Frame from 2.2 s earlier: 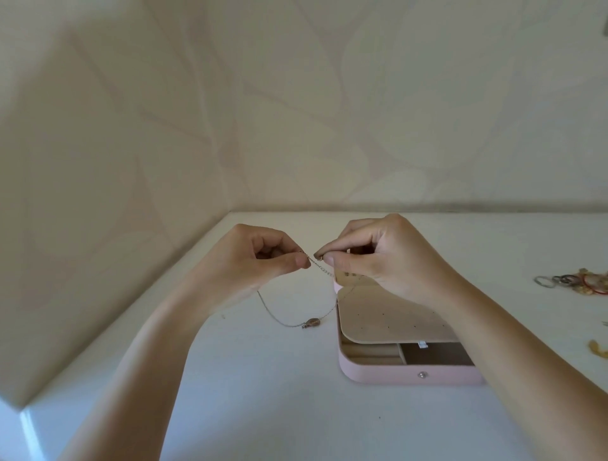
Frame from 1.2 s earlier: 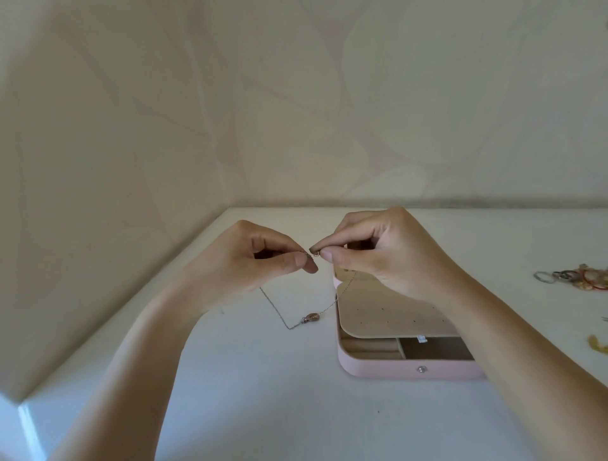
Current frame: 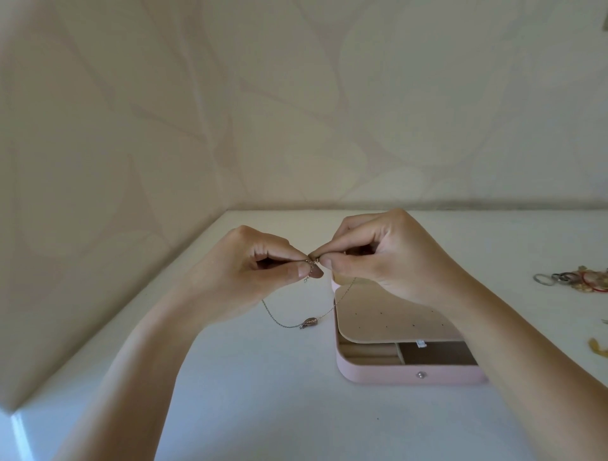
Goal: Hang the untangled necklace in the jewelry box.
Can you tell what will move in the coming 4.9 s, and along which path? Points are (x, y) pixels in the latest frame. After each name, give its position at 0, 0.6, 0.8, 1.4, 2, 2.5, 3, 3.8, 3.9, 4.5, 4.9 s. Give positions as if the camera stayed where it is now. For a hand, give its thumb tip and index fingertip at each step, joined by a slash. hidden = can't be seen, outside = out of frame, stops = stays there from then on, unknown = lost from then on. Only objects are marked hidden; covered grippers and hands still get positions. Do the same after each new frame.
thin pendant necklace: (309, 321) (309, 321) (309, 321) (312, 321) (314, 319) (317, 319) (318, 316) (324, 319) (324, 320) (438, 195) (420, 199)
pink jewelry box: (409, 337) (409, 337) (409, 337) (409, 337) (409, 337) (409, 337) (409, 337) (409, 337) (409, 337) (403, 319) (400, 318)
left hand: (306, 263)/(321, 271) (312, 261)/(322, 274) (310, 263)/(321, 273) (307, 256)/(320, 267) (309, 251)/(322, 255) (315, 249)/(328, 261) (317, 246)/(329, 254) (337, 232)/(316, 272) (341, 232)/(328, 265) (409, 263)/(403, 260) (421, 264)/(392, 263)
right hand: (319, 264)/(309, 261) (319, 263)/(308, 258) (322, 260)/(309, 259) (322, 256)/(312, 254) (325, 255)/(312, 254) (329, 253)/(317, 251) (332, 247)/(322, 246) (346, 208)/(345, 231) (354, 190)/(360, 209) (400, 43)/(399, 62) (418, 85)/(413, 100)

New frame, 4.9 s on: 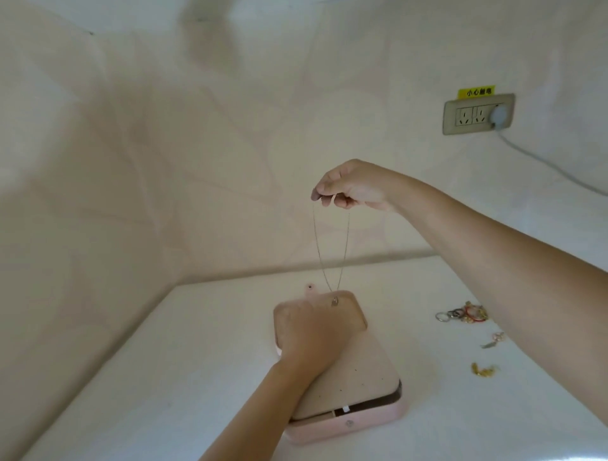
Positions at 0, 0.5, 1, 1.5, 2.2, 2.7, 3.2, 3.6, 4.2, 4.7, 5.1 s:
thin pendant necklace: (333, 271) (342, 275) (350, 281) (344, 270) (346, 292) (345, 297) (344, 295) (345, 296) (345, 297) (352, 315) (352, 315)
right hand: (318, 189)/(316, 200) (328, 198)/(325, 207) (336, 239)/(331, 237) (334, 222)/(330, 219) (339, 266)/(337, 267) (342, 273)/(339, 276) (339, 270)/(335, 273) (341, 271)/(339, 273) (341, 273)/(336, 273) (344, 281)/(338, 272) (419, 275)/(411, 275)

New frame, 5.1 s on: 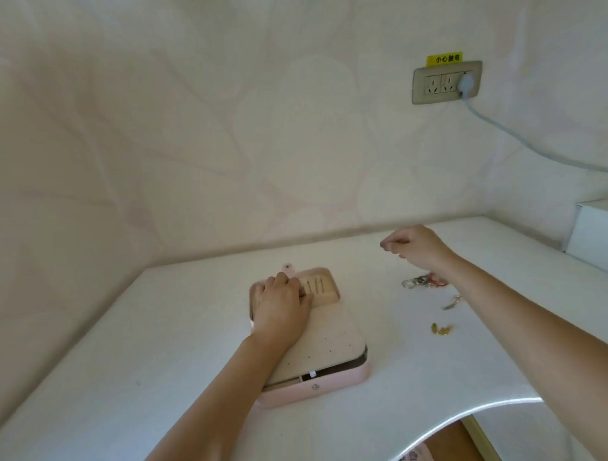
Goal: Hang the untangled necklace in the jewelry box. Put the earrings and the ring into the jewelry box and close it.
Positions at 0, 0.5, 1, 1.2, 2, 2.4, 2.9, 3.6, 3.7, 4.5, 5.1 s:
gold beaded bracelet: hidden hidden hidden hidden (405, 279) (375, 292) (355, 289) (311, 319) (310, 322) hidden hidden
silver charm bracelet: (450, 280) (455, 289) (442, 294) (437, 296) (435, 290) (404, 302) (435, 328) hidden hidden (390, 285) (370, 298)
red cord bracelet: (436, 279) (436, 279) (404, 291) (404, 290) (408, 297) (383, 316) (387, 314) (380, 312) (380, 313) (409, 318) (409, 318)
left hand: (308, 285)/(301, 287) (300, 289)/(303, 297) (299, 332)/(289, 316) (303, 380)/(293, 315) (265, 311)/(242, 291) (374, 289)/(370, 281) (346, 264)/(351, 280) (321, 305)/(319, 308) (320, 311)/(319, 311) (395, 309)/(384, 291) (370, 297)/(378, 293)
right hand: (386, 245)/(379, 245) (448, 277)/(441, 284) (414, 288)/(404, 287) (416, 288)/(403, 286) (411, 273)/(396, 270) (376, 279)/(366, 271) (379, 301)/(376, 303) (371, 295)/(367, 298) (371, 295)/(367, 299) (395, 283)/(367, 258) (356, 278)/(346, 268)

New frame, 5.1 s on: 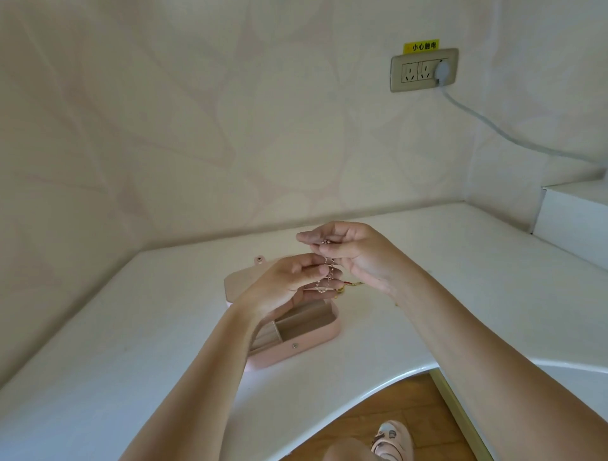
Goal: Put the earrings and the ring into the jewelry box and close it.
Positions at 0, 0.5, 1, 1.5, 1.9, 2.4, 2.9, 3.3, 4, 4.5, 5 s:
silver charm bracelet: (328, 269) (304, 289) (314, 306) stops
red cord bracelet: (350, 285) (342, 289) (337, 291) (341, 291) (312, 270) (304, 319) (297, 332) stops
gold dangling earring: (418, 280) (418, 280) (418, 280) (418, 280) (418, 280) (418, 280) (418, 280) (421, 281) (358, 256) (310, 260) (271, 254)
left hand: (330, 268)/(340, 267) (298, 299)/(290, 312) (290, 295)/(280, 306) (300, 283)/(297, 290) (313, 289)/(318, 278) (295, 328)/(292, 328) (308, 294)/(301, 300) (294, 281)/(296, 288) (244, 288)/(248, 291) (241, 273)/(229, 270) (233, 272)/(234, 264)
right hand: (320, 253)/(308, 242) (313, 291)/(301, 285) (343, 288)/(328, 294) (345, 289)/(338, 293) (309, 279)/(315, 272) (324, 315)/(319, 311) (428, 269)/(422, 270) (415, 278)/(425, 274) (357, 242)/(353, 238) (317, 244)/(313, 241) (276, 251)/(270, 253)

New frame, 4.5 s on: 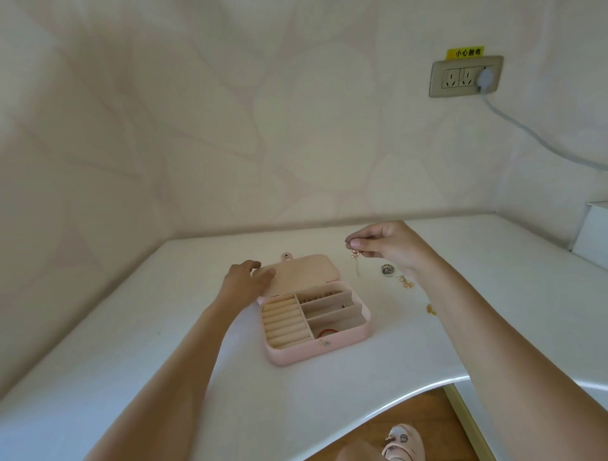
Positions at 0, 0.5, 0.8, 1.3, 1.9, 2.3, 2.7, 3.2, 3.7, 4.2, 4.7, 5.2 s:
pink jewelry box: (311, 309) (313, 312) (314, 314) (312, 310) (299, 301) (300, 305) (301, 306) (300, 307) (300, 306) (300, 306) (300, 306) (306, 303)
gold dangling earring: (356, 259) (308, 254) (302, 252) (289, 250) (271, 246) (273, 259) (275, 263) (274, 266) (274, 266) (277, 266) stops
left hand: (271, 268)/(258, 264) (261, 266)/(262, 259) (248, 266)/(256, 256) (255, 250)/(247, 244) (263, 242)/(275, 250) (259, 245)/(275, 250) (259, 245)/(275, 252) (263, 246)/(275, 255) (268, 245)/(277, 256) (273, 248)/(280, 251) (284, 256)/(281, 247) (291, 248)/(287, 251)
right hand: (351, 244)/(348, 242) (306, 249)/(299, 251) (298, 253)/(298, 254) (300, 246)/(297, 252) (272, 235)/(272, 235) (276, 243)/(276, 242) (280, 244)/(281, 246) (278, 248)/(279, 249) (280, 246)/(281, 248) (280, 247)/(281, 248) (279, 246)/(277, 252) (378, 248)/(373, 254)

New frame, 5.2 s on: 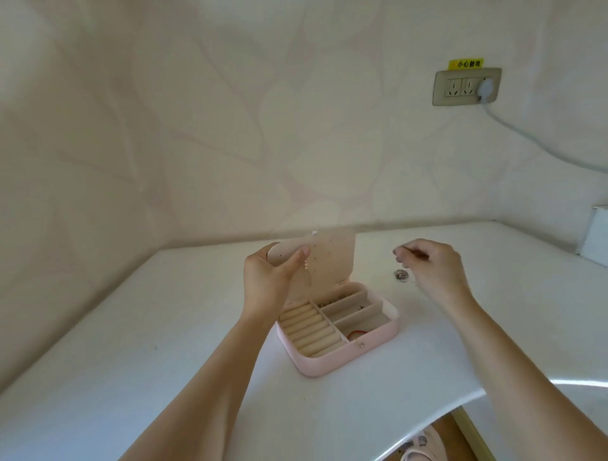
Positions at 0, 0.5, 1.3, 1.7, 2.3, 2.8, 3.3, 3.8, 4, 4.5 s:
gold dangling earring: (420, 287) (418, 288) (389, 247) (321, 243) (306, 250) (311, 250) (300, 251) (298, 249) (300, 251) (332, 239)
left hand: (309, 249)/(305, 251) (302, 250)/(302, 261) (286, 248)/(283, 230) (288, 244)/(297, 236) (305, 243)/(307, 244) (299, 244)/(304, 250) (300, 238)/(303, 255) (297, 241)/(296, 262) (296, 245)/(294, 267) (292, 245)/(301, 244)
right hand: (397, 250)/(393, 255) (413, 290)/(418, 284) (376, 236)/(376, 239) (312, 235)/(305, 227) (294, 234)/(298, 228) (302, 239)/(305, 231) (300, 240)/(303, 236) (297, 257)/(288, 240) (295, 259)/(294, 248) (325, 229)/(324, 226)

